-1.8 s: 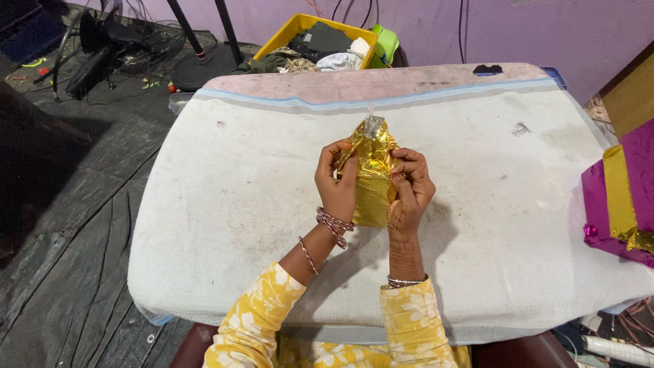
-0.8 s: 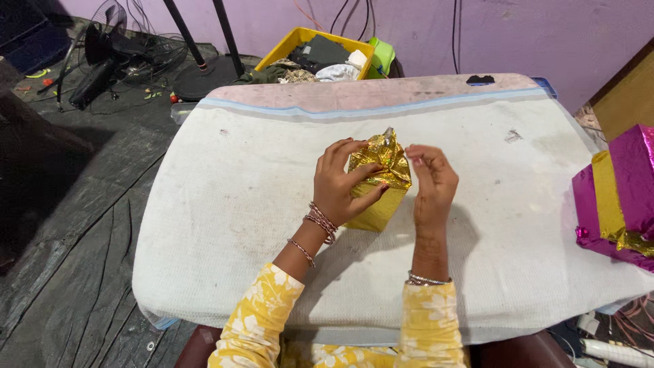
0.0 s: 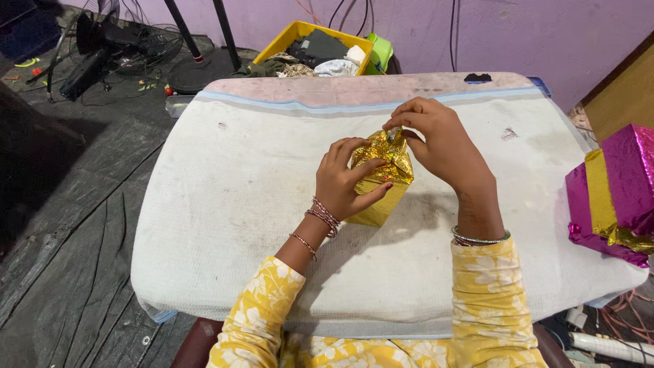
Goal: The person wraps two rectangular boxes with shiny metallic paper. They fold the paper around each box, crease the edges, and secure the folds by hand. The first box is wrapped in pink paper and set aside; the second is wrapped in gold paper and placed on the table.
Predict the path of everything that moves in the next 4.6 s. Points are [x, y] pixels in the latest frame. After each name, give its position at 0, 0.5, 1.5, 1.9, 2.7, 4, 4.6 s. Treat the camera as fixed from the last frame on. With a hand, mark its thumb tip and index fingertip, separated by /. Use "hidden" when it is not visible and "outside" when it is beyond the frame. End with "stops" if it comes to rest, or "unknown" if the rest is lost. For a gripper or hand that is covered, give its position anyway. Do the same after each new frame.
gold foil-wrapped box: [380, 181] [376, 182] [380, 180] [378, 178] [384, 175] [382, 175] [361, 158]
left hand: [387, 183]/[379, 162] [386, 180]/[374, 158] [372, 185]/[366, 139] [371, 180]/[363, 137] [376, 179]/[366, 136] [374, 179]/[364, 137] [357, 172]/[352, 169]
right hand: [404, 135]/[389, 124] [393, 159]/[391, 150] [383, 192]/[380, 178] [382, 195]/[383, 177] [378, 195]/[384, 173] [378, 194]/[386, 172] [357, 206]/[368, 181]

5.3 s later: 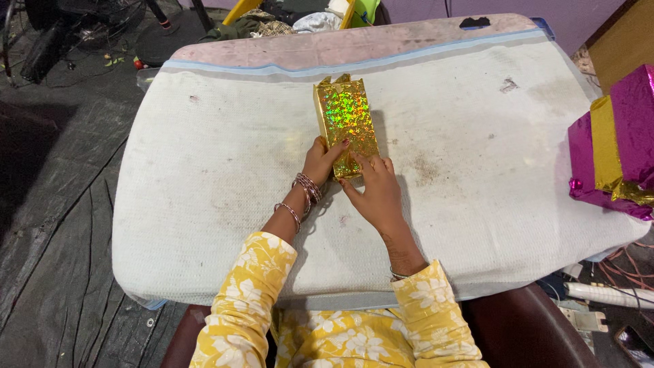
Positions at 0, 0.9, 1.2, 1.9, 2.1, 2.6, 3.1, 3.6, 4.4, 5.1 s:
gold foil-wrapped box: [346, 128] [347, 128] [347, 128] [346, 129] [347, 129] [356, 133] [367, 136] [369, 139] [367, 132] [371, 130]
left hand: [344, 143]/[337, 142] [345, 142]/[337, 142] [345, 142]/[337, 143] [346, 144]/[336, 145] [345, 144]/[336, 145] [346, 153]/[343, 137] [353, 170]/[340, 128] [355, 172]/[351, 130] [357, 168]/[349, 130] [357, 167]/[346, 125]
right hand: [342, 182]/[354, 154] [342, 182]/[353, 153] [342, 182]/[353, 153] [342, 184]/[352, 156] [340, 185]/[352, 154] [378, 110]/[395, 86] [373, 130]/[408, 91] [378, 139]/[379, 113] [373, 134]/[379, 126] [372, 130]/[402, 90]

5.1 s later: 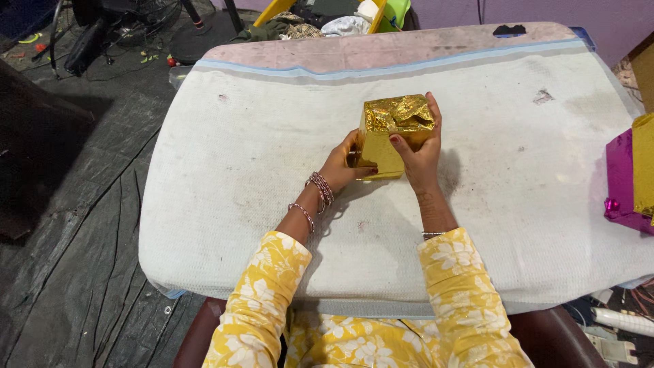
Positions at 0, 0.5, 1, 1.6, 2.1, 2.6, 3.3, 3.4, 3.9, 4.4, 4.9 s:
gold foil-wrapped box: [391, 136] [390, 133] [379, 117] [378, 114] [379, 115] [384, 116] [384, 118] stops
left hand: [375, 174]/[366, 130] [375, 167]/[366, 130] [362, 146]/[355, 131] [372, 162]/[356, 128] [355, 142]/[356, 130] [365, 148]/[355, 130] [373, 155]/[354, 132] stops
right hand: [393, 137]/[427, 96] [392, 136]/[412, 104] [384, 141]/[389, 121] [380, 153]/[391, 119] [391, 144]/[398, 118] [385, 155]/[397, 116] [377, 160]/[400, 114] [376, 161]/[401, 113] [371, 167]/[399, 112] [367, 163]/[400, 112] [365, 162]/[398, 116]

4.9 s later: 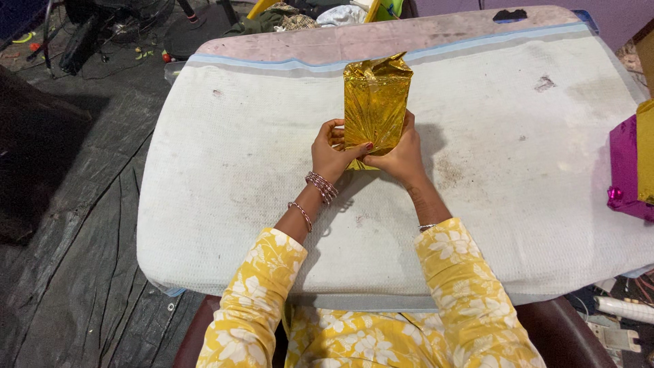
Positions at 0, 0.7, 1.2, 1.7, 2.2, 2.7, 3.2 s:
gold foil-wrapped box: [375, 113] [364, 115] [365, 113] [375, 117] [352, 106] [320, 126] [328, 125]
left hand: [368, 145]/[345, 123] [363, 150]/[343, 126] [364, 147]/[345, 127] [362, 151]/[347, 124] [352, 141]/[322, 109] [316, 126]/[308, 117] [312, 128]/[323, 122]
right hand: [361, 156]/[393, 108] [368, 162]/[388, 103] [369, 161]/[388, 105] [375, 158]/[385, 114] [357, 159]/[384, 98] [381, 139]/[387, 111] [362, 149]/[370, 123]

